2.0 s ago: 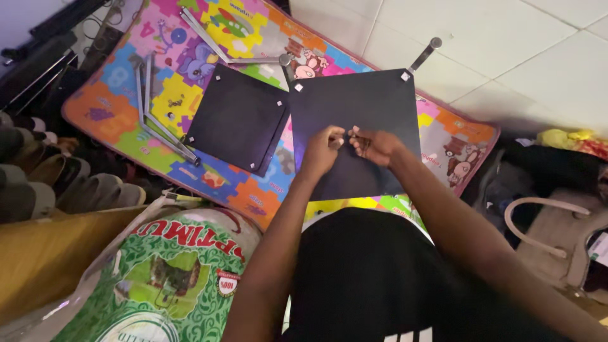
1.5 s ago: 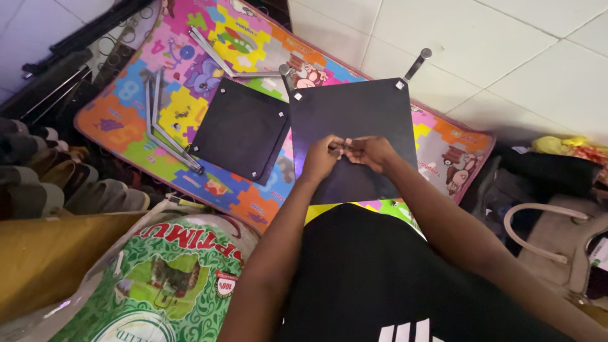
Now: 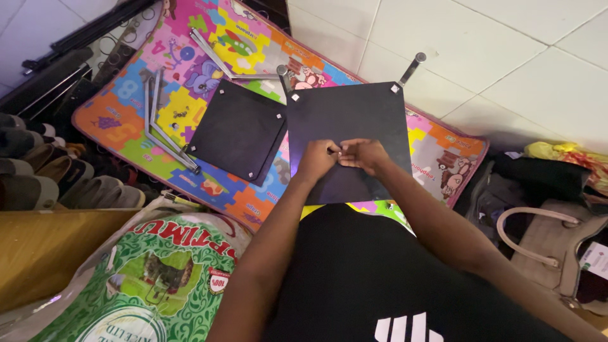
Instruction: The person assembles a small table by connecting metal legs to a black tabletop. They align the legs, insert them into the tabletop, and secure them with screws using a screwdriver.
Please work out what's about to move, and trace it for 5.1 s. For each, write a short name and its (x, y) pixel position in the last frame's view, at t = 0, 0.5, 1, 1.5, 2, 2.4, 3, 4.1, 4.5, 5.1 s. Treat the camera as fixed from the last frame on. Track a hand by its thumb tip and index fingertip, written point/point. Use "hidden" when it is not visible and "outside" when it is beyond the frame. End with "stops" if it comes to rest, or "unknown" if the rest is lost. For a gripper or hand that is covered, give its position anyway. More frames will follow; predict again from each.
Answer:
small silver screw: hidden hidden hidden hidden (322, 151) (329, 146) (339, 139) stops
left hand: (340, 153)/(338, 149) (338, 152)/(335, 151) (331, 149)/(327, 149) (331, 151)/(330, 149) (329, 152)/(323, 144) (382, 127)/(380, 113) (411, 117)/(409, 105) (385, 114)/(382, 104) (317, 138)/(315, 131) (330, 145)/(329, 137)
right hand: (348, 146)/(343, 146) (352, 139)/(340, 146) (356, 145)/(347, 143) (375, 132)/(369, 136) (434, 115)/(425, 118) (437, 126)/(433, 130) (433, 118)/(435, 115) (452, 107)/(456, 109) (377, 128)/(379, 126) (343, 144)/(343, 143)

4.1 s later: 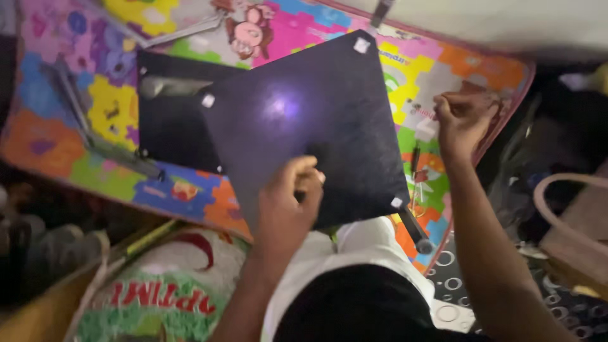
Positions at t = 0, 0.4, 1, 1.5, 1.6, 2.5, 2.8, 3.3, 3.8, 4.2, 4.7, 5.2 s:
black square table panel: (304, 136) (304, 136) (304, 136) (304, 136) (304, 136) (302, 159) (294, 163) (285, 165) (272, 176) stops
left hand: (314, 178)/(307, 162) (235, 204)/(232, 194) (263, 198)/(260, 186) (243, 203)/(235, 191) (236, 203)/(227, 191) (222, 135)/(218, 130) (215, 143)/(205, 135) (231, 174)/(197, 168) (245, 197)/(245, 189) (258, 198)/(261, 196) (241, 193)/(240, 185) (209, 194)/(195, 185)
right hand: (436, 102)/(442, 104) (310, 191)/(314, 186) (281, 191)/(281, 191) (267, 205)/(268, 191) (265, 208)/(263, 191) (268, 197)/(264, 189) (272, 197)/(275, 186) (274, 197)/(271, 188) (279, 195)/(277, 188) (274, 197)/(273, 191) (270, 201)/(268, 193) (280, 190)/(281, 187)

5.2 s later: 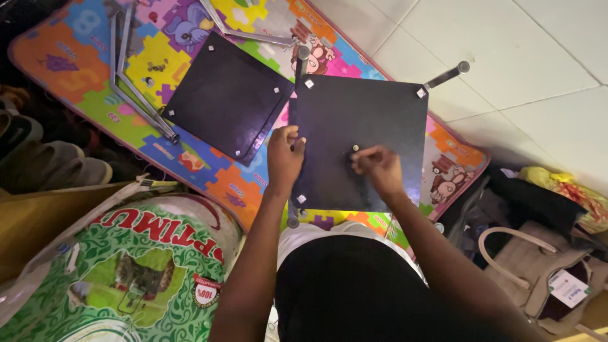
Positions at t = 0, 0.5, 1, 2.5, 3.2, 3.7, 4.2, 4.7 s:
black square table panel: (359, 143) (359, 143) (359, 143) (362, 143) (362, 143) (369, 149) (368, 160) (360, 152)
small silver screw: (355, 147) (355, 147) (368, 144) hidden hidden hidden hidden hidden
left hand: (305, 140)/(297, 128) (355, 149)/(356, 141) (361, 143)/(362, 143) (315, 130)/(304, 127) (321, 138)/(314, 135) (322, 140)/(319, 136) (321, 147)/(319, 149) (317, 144)/(314, 143)
right hand: (361, 156)/(359, 156) (374, 155)/(374, 154) (383, 152)/(375, 147) (385, 145)/(379, 146) (430, 169)/(428, 171) (447, 167)/(447, 170) (445, 165)/(448, 177) (436, 166)/(434, 169)

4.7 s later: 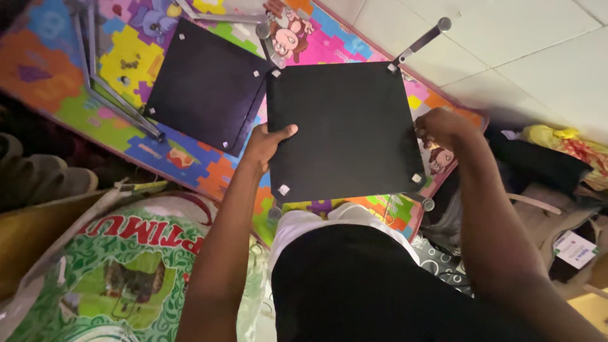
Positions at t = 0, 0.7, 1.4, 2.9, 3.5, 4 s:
black square table panel: (343, 130) (336, 122) (334, 122) (339, 113) (333, 117) (332, 118)
left hand: (294, 128)/(292, 127) (292, 117)/(290, 119) (292, 119)/(285, 116) (291, 123)/(287, 107) (293, 123)/(286, 111) (291, 123)/(283, 110)
right hand: (425, 136)/(423, 139) (410, 128)/(408, 129) (401, 126)/(401, 133) (417, 144)/(418, 137) (304, 62)/(310, 69) (277, 44)/(275, 51)

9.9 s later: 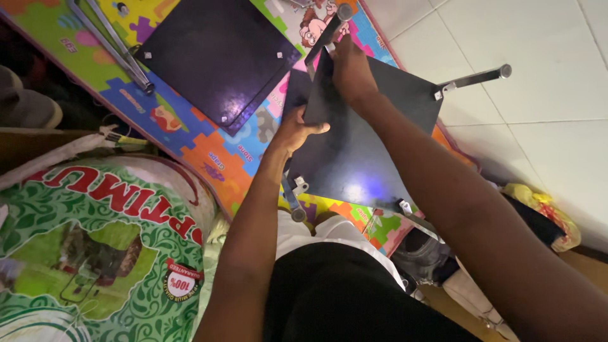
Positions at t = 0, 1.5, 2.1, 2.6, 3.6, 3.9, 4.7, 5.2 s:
right hand: (334, 52)/(340, 46) (338, 52)/(335, 51) (345, 60)/(333, 55) (337, 55)/(335, 55) (345, 63)/(331, 56) (341, 61)/(331, 53) (340, 57)/(333, 54) (339, 61)/(331, 58)

